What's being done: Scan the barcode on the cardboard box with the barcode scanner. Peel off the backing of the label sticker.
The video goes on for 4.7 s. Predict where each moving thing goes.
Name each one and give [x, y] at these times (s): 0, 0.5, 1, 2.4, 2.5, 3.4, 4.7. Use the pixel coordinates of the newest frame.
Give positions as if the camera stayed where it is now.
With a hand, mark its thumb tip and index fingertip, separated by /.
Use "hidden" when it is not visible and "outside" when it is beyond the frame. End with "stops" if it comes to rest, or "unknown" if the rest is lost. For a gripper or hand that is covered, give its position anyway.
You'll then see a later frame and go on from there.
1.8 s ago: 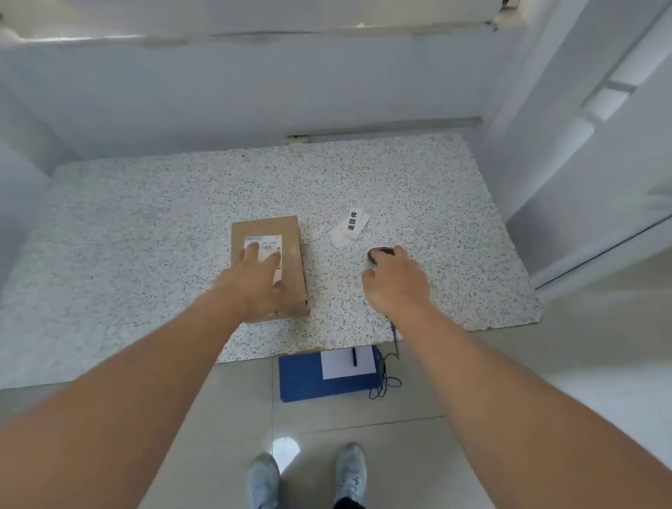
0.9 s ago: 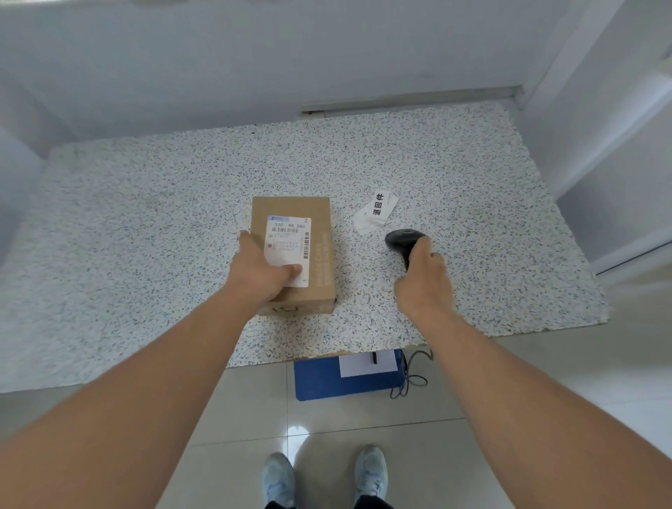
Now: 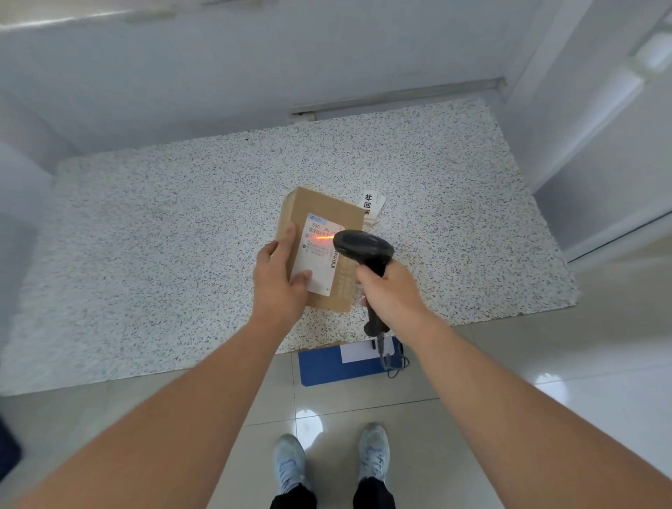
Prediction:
cardboard box: [320, 250] [323, 246] [326, 244] [306, 255] [306, 255] [305, 262] [305, 262]
black barcode scanner: [371, 268] [368, 265] [365, 263] [404, 263] [402, 267] [399, 276] [399, 276]
white label sticker with black characters: [372, 204] [372, 204] [372, 204] [372, 204] [372, 204] [369, 203] [362, 178]
left hand: [301, 270]/[286, 222] [304, 264]/[291, 219] [304, 264]/[297, 218] [290, 275]/[280, 241] [289, 272]/[280, 242] [338, 201]/[335, 183] [354, 169]/[356, 173]
right hand: [358, 270]/[356, 278] [354, 266]/[350, 272] [353, 263]/[350, 270] [394, 266]/[405, 264] [391, 268]/[403, 269] [387, 202]/[380, 197] [362, 176]/[359, 178]

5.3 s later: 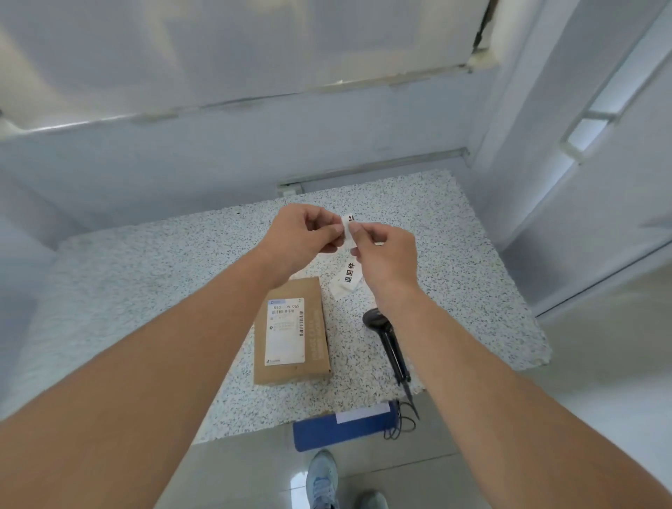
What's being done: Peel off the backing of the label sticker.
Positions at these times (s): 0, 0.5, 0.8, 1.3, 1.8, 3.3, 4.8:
white label sticker with black characters: [349, 229] [353, 201] [355, 180] [333, 151] [333, 171] [365, 217] [351, 259]
left hand: [337, 231]/[340, 230] [340, 210]/[346, 208] [335, 198]/[341, 194] [323, 171]/[330, 169] [310, 180]/[317, 179] [349, 209]/[357, 220] [326, 252]/[322, 263]
right hand: [349, 222]/[347, 229] [354, 198]/[353, 201] [353, 175]/[370, 174] [340, 161]/[343, 140] [341, 181]/[342, 155] [374, 217]/[371, 208] [361, 244]/[356, 254]

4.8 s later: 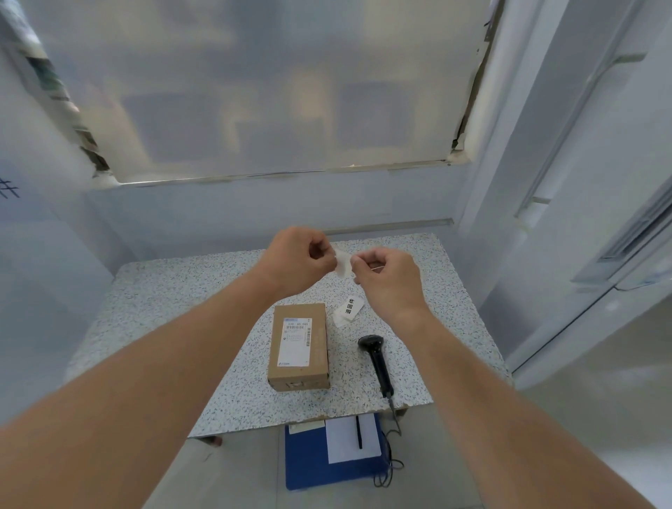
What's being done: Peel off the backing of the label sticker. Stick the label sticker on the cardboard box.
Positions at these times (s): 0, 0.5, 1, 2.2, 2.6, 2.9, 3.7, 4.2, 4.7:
white label sticker with black characters: [348, 263] [325, 269] [306, 301] [306, 308] [309, 305] [307, 301] [302, 301] [303, 307] [303, 308]
sticker backing paper: [338, 260] [302, 273] hidden hidden hidden hidden hidden hidden hidden
left hand: [334, 259]/[331, 265] [289, 268]/[285, 275] [248, 317]/[245, 328] [304, 318]/[304, 316] [297, 304]/[296, 304] [294, 304]/[294, 302] [294, 302]/[289, 304] stops
right hand: [354, 257]/[350, 261] [342, 266]/[338, 271] [316, 297]/[314, 301] [305, 310]/[306, 318] [323, 301]/[326, 302] [319, 302]/[319, 309] [315, 298]/[317, 303] [316, 303]/[318, 307] [315, 305]/[318, 307]

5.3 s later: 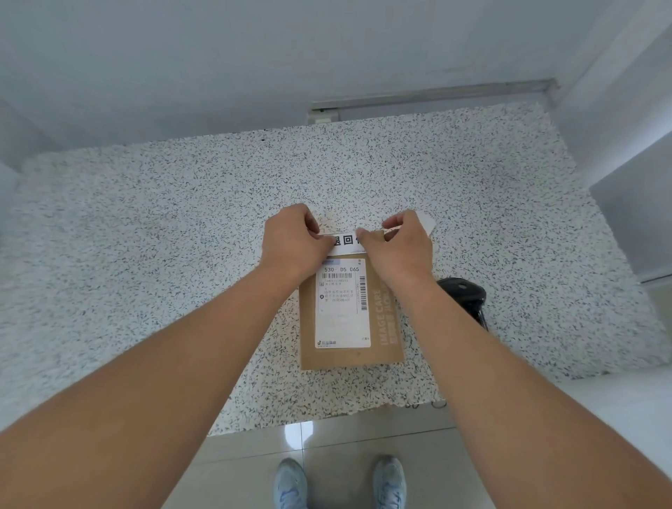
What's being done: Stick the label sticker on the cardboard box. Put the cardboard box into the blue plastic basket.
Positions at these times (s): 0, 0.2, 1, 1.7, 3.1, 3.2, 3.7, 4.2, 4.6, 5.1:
cardboard box: [350, 302] [350, 302] [350, 302] [346, 297] [345, 152] [344, 99] hidden hidden hidden hidden
white label sticker with black characters: [348, 242] [345, 243] [347, 244] [347, 246] outside outside hidden hidden hidden hidden
left hand: [332, 237]/[318, 232] [336, 229]/[315, 232] [337, 246]/[296, 230] [330, 290]/[314, 254] [355, 275]/[301, 143] [361, 253]/[274, 41] unknown
right hand: [359, 227]/[385, 224] [351, 225]/[380, 227] [358, 239]/[376, 229] [373, 279]/[372, 248] [405, 259]/[426, 132] [424, 233]/[459, 37] unknown

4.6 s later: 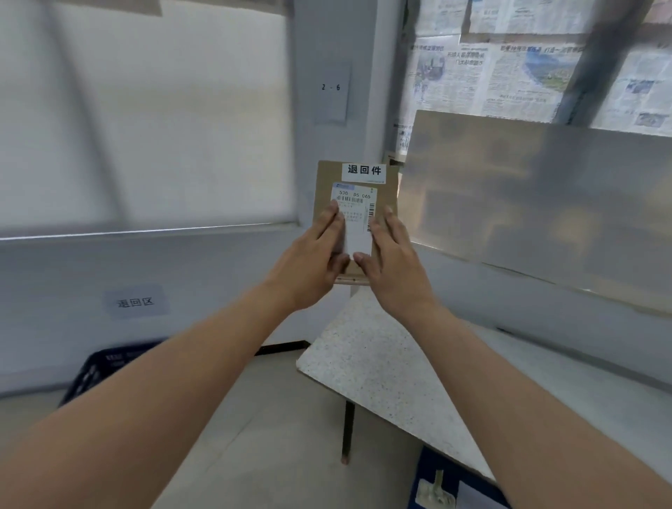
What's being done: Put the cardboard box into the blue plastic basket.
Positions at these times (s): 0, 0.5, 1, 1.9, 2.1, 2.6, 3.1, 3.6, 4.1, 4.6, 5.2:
cardboard box: [355, 221] [225, 219] [87, 238] [15, 259] [22, 267] [37, 283] [58, 317] [92, 363] [107, 383] [114, 392] [114, 392]
white label sticker with black characters: [364, 172] [225, 178] [85, 199] [15, 229] [24, 239] [42, 260] [64, 296] [96, 345] [109, 364] [116, 373] [117, 374]
left hand: [344, 255]/[338, 211] [220, 247]/[209, 214] [78, 261]/[68, 231] outside [3, 277]/[4, 258] [18, 290]/[25, 273] [40, 324]/[51, 310] [81, 371]/[88, 359] [99, 387]/[104, 375] [103, 398]/[111, 383] [97, 403]/[109, 385]
right hand: [358, 254]/[374, 217] [235, 244]/[240, 214] [93, 260]/[104, 233] [10, 273]/[29, 252] [17, 280]/[35, 263] [23, 292]/[46, 278] [45, 327]/[65, 314] [84, 371]/[98, 356] [103, 389]/[115, 374] [111, 399]/[120, 384] [114, 403]/[120, 387]

